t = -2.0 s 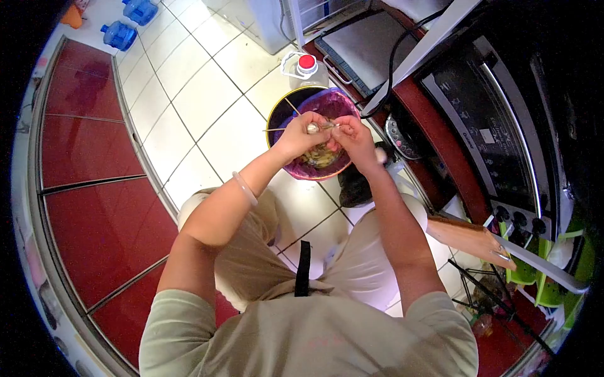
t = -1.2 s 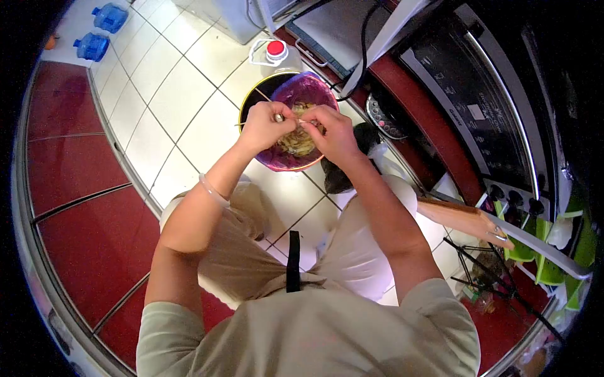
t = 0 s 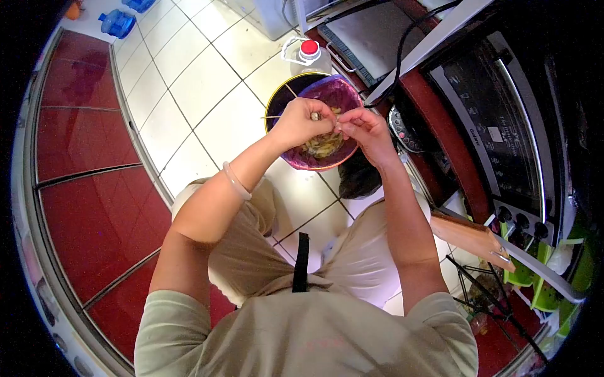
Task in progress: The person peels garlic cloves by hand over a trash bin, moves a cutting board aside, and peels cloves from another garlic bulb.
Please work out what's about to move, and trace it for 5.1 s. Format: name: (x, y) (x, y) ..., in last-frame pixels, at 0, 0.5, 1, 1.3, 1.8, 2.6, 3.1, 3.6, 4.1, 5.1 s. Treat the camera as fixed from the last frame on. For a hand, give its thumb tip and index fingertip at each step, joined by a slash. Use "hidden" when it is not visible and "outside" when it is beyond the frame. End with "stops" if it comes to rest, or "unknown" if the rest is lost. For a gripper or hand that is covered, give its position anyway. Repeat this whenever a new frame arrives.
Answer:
left hand: (330, 126)/(330, 124) (327, 118)/(324, 119) (326, 113)/(324, 112) (325, 118)/(325, 117) (327, 121)/(326, 119) (326, 117)/(323, 116) (327, 121)/(324, 117) (325, 116)/(323, 113) (333, 123)/(329, 115) (329, 125)/(326, 118)
right hand: (343, 126)/(342, 121) (332, 125)/(333, 115) (342, 117)/(341, 111) (333, 122)/(336, 116) (334, 123)/(335, 117) (345, 116)/(345, 109) (341, 119)/(339, 112) (340, 121)/(337, 112) (350, 121)/(349, 115) (335, 127)/(335, 119)

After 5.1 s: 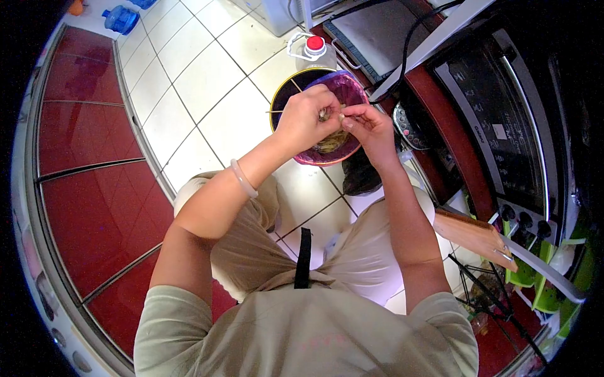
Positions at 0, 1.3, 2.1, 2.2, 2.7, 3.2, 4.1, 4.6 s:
small garlic clove: (342, 117) (349, 110) (347, 114) (346, 113) (346, 112) (347, 111) (365, 116) hidden
unpeeled garlic bulb piece: (323, 114) (322, 110) (323, 110) (322, 109) (321, 107) (321, 107) (319, 111) (320, 131)
right hand: (342, 121)/(342, 113) (352, 114)/(350, 103) (347, 118)/(354, 104) (348, 118)/(354, 102) (349, 119)/(351, 104) (350, 117)/(355, 101) (371, 117)/(367, 104) (439, 167)/(442, 168)

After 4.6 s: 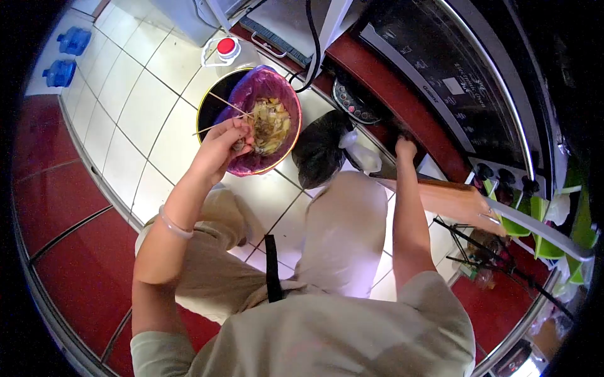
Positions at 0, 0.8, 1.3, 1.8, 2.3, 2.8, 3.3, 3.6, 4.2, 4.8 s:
plump garlic clove: hidden hidden (250, 116) (223, 141) (232, 134) (241, 128) (239, 129) (239, 126) (245, 119) (240, 127)
unpeeled garlic bulb piece: (239, 144) (221, 148) (223, 129) (219, 130) (215, 130) (212, 131) (219, 133) stops
wooden cutting board: (451, 202) (454, 205) (442, 220) stops
left hand: (244, 129)/(248, 127) (229, 149)/(231, 139) (247, 126)/(250, 126) (223, 144)/(223, 144) (230, 135)/(227, 138) (232, 132)/(230, 126) (236, 134)/(232, 128) (233, 128)/(230, 127) (235, 128)/(231, 123) (235, 131)/(229, 130)
right hand: (398, 136)/(402, 137) (388, 129)/(388, 125) (252, 122)/(248, 107) (229, 149)/(224, 136) (237, 137)/(230, 125) (244, 126)/(246, 116) (241, 132)/(245, 124) (242, 127)/(245, 116) (251, 123)/(248, 111) (244, 131)/(236, 119)

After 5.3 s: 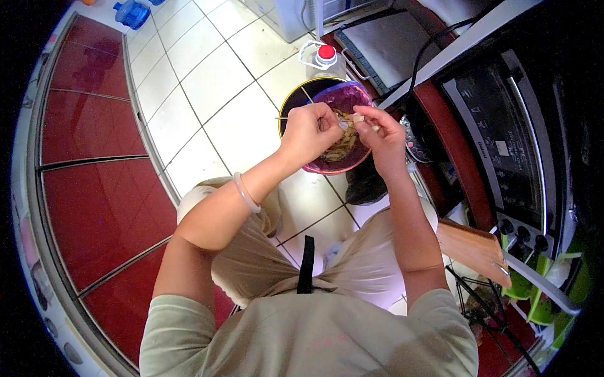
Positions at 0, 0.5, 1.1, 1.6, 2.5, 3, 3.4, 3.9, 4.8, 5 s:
plump garlic clove: (358, 118) (350, 128) (352, 125) (351, 126) (353, 126) (366, 115) (360, 117) (353, 117) (361, 118) (359, 118)
left hand: (337, 127)/(330, 126) (342, 129)/(340, 122) (337, 125)/(333, 120) (343, 127)/(339, 121) (337, 125)/(336, 125) (337, 127)/(330, 127) (341, 127)/(338, 122) (342, 122)/(342, 119) stops
right hand: (356, 125)/(356, 114) (351, 132)/(353, 122) (352, 130)/(353, 120) (358, 131)/(357, 119) (350, 132)/(353, 120) (368, 117)/(364, 110) (371, 116)/(365, 114) (355, 126)/(355, 109) (366, 120)/(363, 113) (360, 124)/(361, 114)

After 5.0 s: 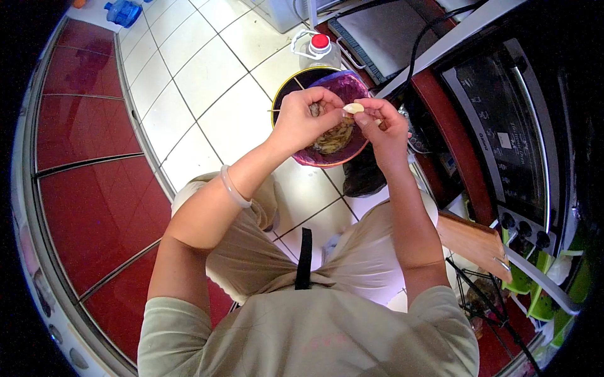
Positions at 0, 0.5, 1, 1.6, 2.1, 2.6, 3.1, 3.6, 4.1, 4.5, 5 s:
small garlic clove: (377, 122) (376, 126) hidden hidden (381, 133) (381, 133) (382, 132) (384, 133) (386, 134) (387, 135) (384, 131)
right hand: (355, 115)/(356, 104) (352, 121)/(355, 106) (350, 124)/(354, 109) (350, 125)/(357, 109) (354, 125)/(359, 111) (355, 123)/(360, 108) (356, 123)/(362, 108) (358, 123)/(365, 109) (354, 127)/(361, 114) (361, 125)/(370, 111) (362, 123)/(363, 108)

